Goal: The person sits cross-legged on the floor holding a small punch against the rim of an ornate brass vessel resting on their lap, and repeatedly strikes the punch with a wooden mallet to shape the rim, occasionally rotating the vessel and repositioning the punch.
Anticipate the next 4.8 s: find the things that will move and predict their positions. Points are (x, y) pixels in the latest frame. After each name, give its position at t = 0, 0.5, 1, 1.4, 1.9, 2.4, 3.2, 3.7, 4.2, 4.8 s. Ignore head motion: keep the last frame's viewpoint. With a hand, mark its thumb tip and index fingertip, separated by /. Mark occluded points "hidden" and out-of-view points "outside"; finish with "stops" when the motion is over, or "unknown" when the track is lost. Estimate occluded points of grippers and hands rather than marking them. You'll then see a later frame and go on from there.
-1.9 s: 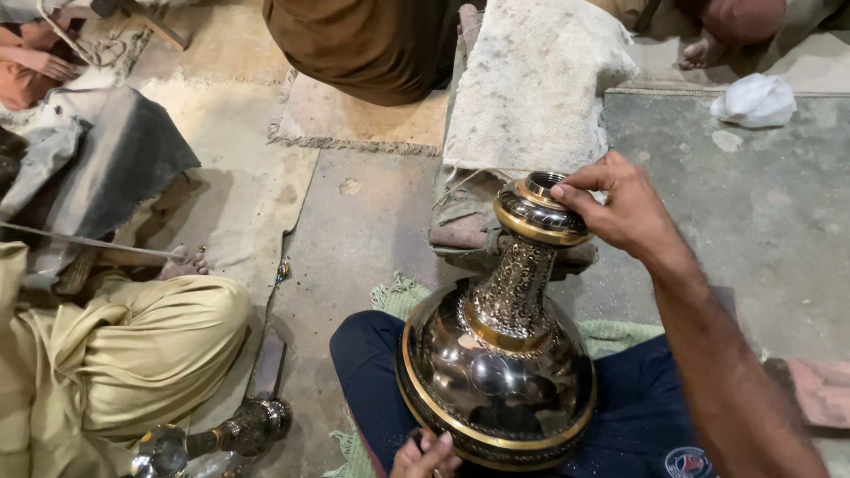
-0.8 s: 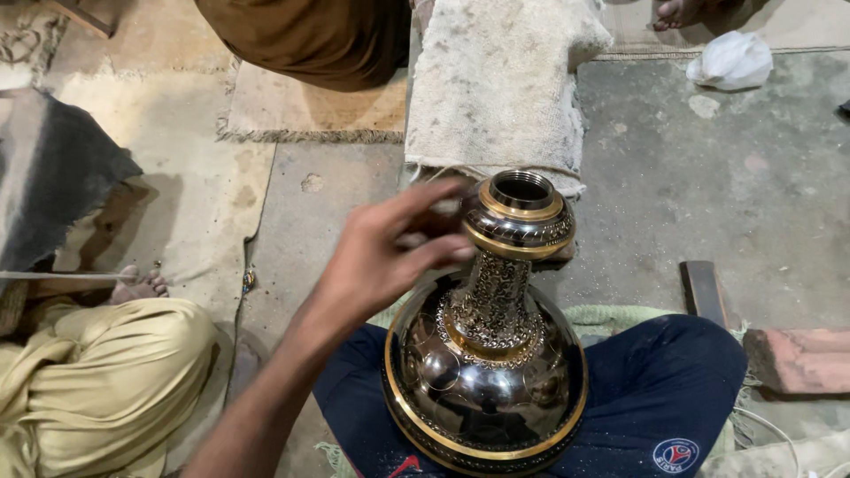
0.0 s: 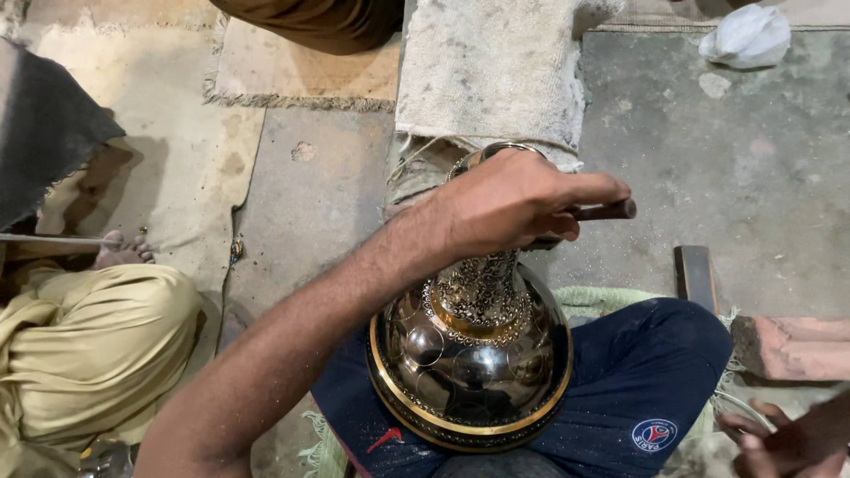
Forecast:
small metal punch: (602, 211) (610, 212) (616, 212) (611, 216) (605, 215) (597, 216) (579, 218) (570, 215) (561, 220) (542, 195)
wooden stick mallet: (810, 436) (793, 304) (805, 280) (737, 274) (803, 274) (830, 280) (732, 265) (746, 271) (802, 282) outside
left hand: (583, 230)/(629, 196) (588, 216)/(635, 193) (589, 218)/(637, 193) (591, 227)/(635, 203) (584, 231)/(624, 196) (573, 234)/(618, 199) (557, 240)/(600, 205) (548, 239)/(588, 203) (534, 236)/(574, 206) (525, 217)/(552, 182)
right hand: (725, 407)/(737, 402) (721, 372)/(735, 340) (741, 339)/(764, 309) (756, 333)/(772, 308) (773, 330)/(784, 310) (786, 327)/(801, 299) (789, 320)/(804, 282) (788, 324)/(802, 276) (778, 334)/(809, 294) (770, 344)/(807, 318)

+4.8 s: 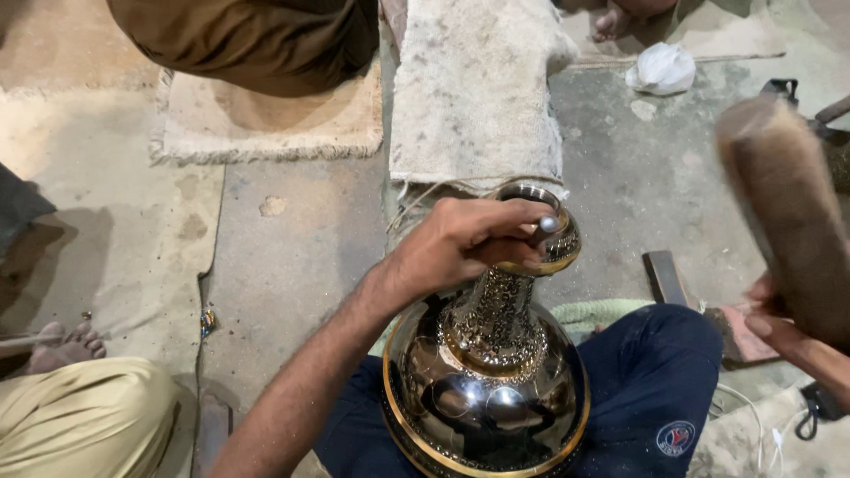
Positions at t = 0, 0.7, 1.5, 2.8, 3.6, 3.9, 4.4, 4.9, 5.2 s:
ornate black and gold brass vessel: (491, 345) (495, 353) (494, 352) (496, 352) (495, 350) (496, 349) (503, 337) (511, 337) (522, 331)
small metal punch: (543, 230) (555, 248) (544, 254) hidden hidden hidden (533, 173) (567, 215) (557, 217)
wooden stick mallet: (789, 219) (686, 260) (726, 246) (535, 238) (491, 235) (510, 232) (680, 185) (638, 218) (641, 187)
left hand: (529, 251)/(553, 217) (530, 267)/(563, 226) (518, 262)/(552, 237) (480, 264)/(495, 245) (471, 251)/(484, 228) (470, 257)/(483, 240) (531, 212)/(535, 165) (561, 239)/(572, 196) (551, 246)/(561, 201)
right hand: (740, 332)/(763, 304) (765, 315)/(755, 257) (748, 292)/(741, 244) (668, 269)/(611, 213) (614, 232)/(556, 196) (635, 238)/(568, 200) (668, 253)/(680, 232) (647, 268)/(643, 255) (632, 257)/(632, 244)

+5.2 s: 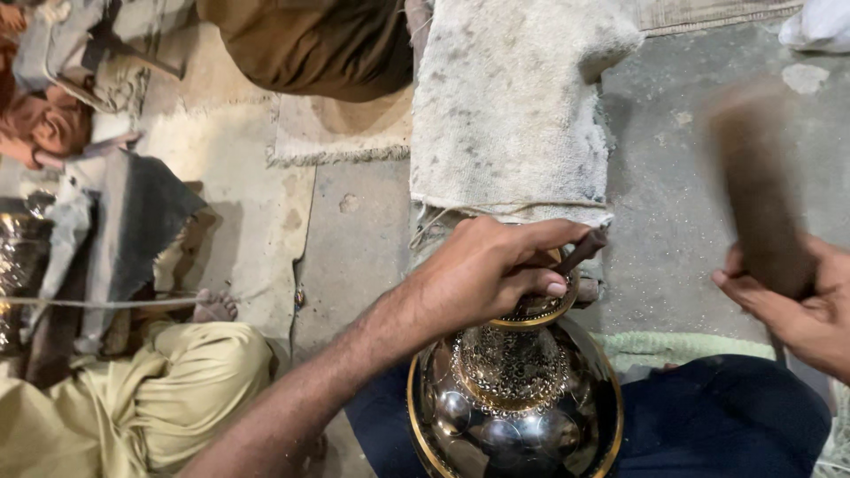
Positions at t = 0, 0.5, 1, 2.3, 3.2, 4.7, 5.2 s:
ornate black and gold brass vessel: (515, 378) (524, 377) (524, 376) (517, 378) (508, 375) (491, 369) (492, 369)
small metal punch: (578, 255) (562, 260) (553, 257) (544, 266) (542, 267) (548, 263) (550, 265)
wooden stick mallet: (762, 197) (725, 197) (703, 205) (729, 230) (703, 246) (700, 232) (661, 244)
left hand: (565, 289)/(587, 236) (553, 293)/(570, 235) (545, 293)/(551, 239) (525, 293)/(544, 246) (518, 299)/(547, 248) (524, 285)/(563, 246) (520, 290)/(542, 272)
right hand: (736, 288)/(737, 272) (714, 272)/(724, 264) (729, 276)/(719, 252) (722, 283)/(719, 255) (718, 284)/(722, 264) (709, 281)/(720, 260) (742, 289)/(755, 271)

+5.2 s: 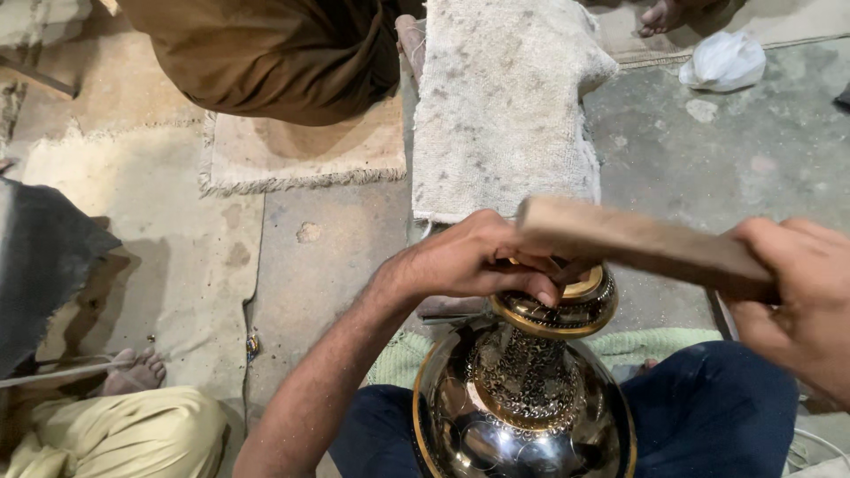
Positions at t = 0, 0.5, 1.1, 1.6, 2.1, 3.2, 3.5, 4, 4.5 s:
ornate black and gold brass vessel: (527, 385) (525, 383) (522, 378) (525, 379) (523, 397) (534, 406) stops
small metal punch: (571, 272) (577, 267) (571, 262) (561, 262) (556, 249) (596, 294) (593, 293) (580, 295) (584, 294)
wooden stick mallet: (648, 247) (738, 207) (738, 201) (671, 234) (821, 378) (771, 242) (704, 272) (670, 287) (727, 281)
left hand: (545, 300)/(563, 280) (545, 287)/(585, 254) (540, 288)/(582, 247) (534, 280)/(573, 249) (549, 281)/(567, 235) (560, 304)/(610, 269) (557, 301)/(604, 268) (555, 311)/(584, 291) (542, 289)/(589, 275)
right hand: (723, 280)/(733, 263) (728, 282)/(727, 251) (737, 286)/(737, 246) (746, 285)/(754, 254) (739, 384)/(756, 378) (787, 367)/(804, 300) (734, 367)/(765, 273) (769, 360)/(773, 286) (754, 358)/(740, 282)

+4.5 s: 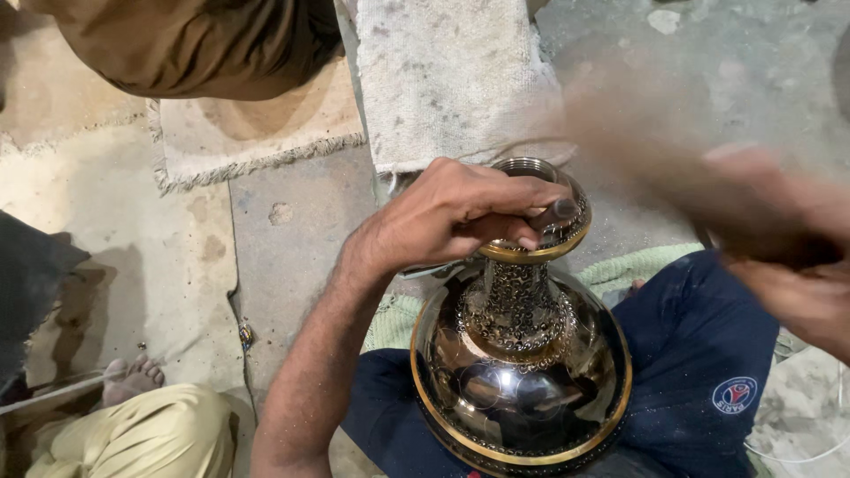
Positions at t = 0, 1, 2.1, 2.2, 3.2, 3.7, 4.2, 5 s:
small metal punch: (552, 215) (566, 203) (531, 205) (526, 213) (525, 205) (541, 208) (521, 207) (524, 208)
wooden stick mallet: (697, 179) (715, 171) (638, 143) (606, 181) (609, 174) (618, 179) (638, 118) (608, 157)
left hand: (511, 218)/(554, 193) (548, 230)/(589, 187) (513, 225)/(535, 185) (522, 226)/(536, 202) (516, 223)/(525, 206) (523, 237)/(543, 214) (506, 231)/(528, 191) (505, 228)/(525, 195)
right hand: (730, 252)/(709, 176) (717, 246)/(724, 175) (707, 223)/(679, 144) (703, 222)/(681, 146) (717, 221)/(682, 147) (714, 230)/(695, 155) (718, 204)/(720, 108) (689, 214)/(667, 134)

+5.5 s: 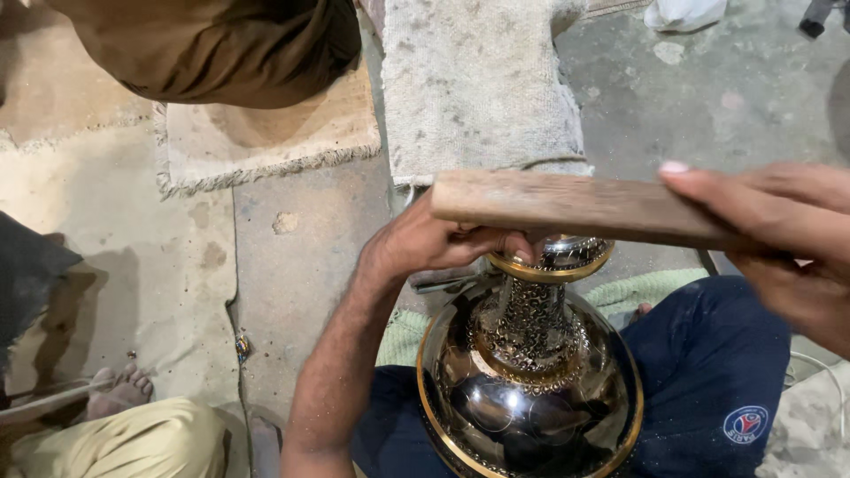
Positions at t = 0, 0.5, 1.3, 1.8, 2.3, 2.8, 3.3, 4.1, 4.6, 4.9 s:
ornate black and gold brass vessel: (531, 351) (531, 350) (533, 354) (537, 354) (540, 356) (542, 355) (542, 355) (544, 353) stops
small metal punch: (539, 240) (548, 220) (521, 190) (545, 200) (572, 223) (564, 219) (567, 226) (570, 230) (575, 213) (571, 215)
wooden stick mallet: (598, 210) (656, 164) (685, 168) (782, 312) (731, 160) (745, 173) (685, 171) (680, 203) (720, 149) (638, 195)
left hand: (517, 247)/(535, 215) (527, 238)/(553, 195) (515, 208)/(530, 163) (539, 236)/(549, 184) (549, 254)/(587, 198) (538, 242)/(572, 198) (532, 246)/(566, 205) (541, 248)/(569, 209) (558, 248)/(584, 193) (554, 245)/(571, 212)
right hand: (724, 237)/(690, 178) (757, 234)/(735, 160) (749, 244)/(753, 185) (727, 311)/(738, 315) (718, 260)/(730, 244) (722, 254)/(719, 182) (722, 254)/(708, 189) (714, 244)/(714, 181) (715, 247)/(713, 203) (723, 261)/(702, 190)

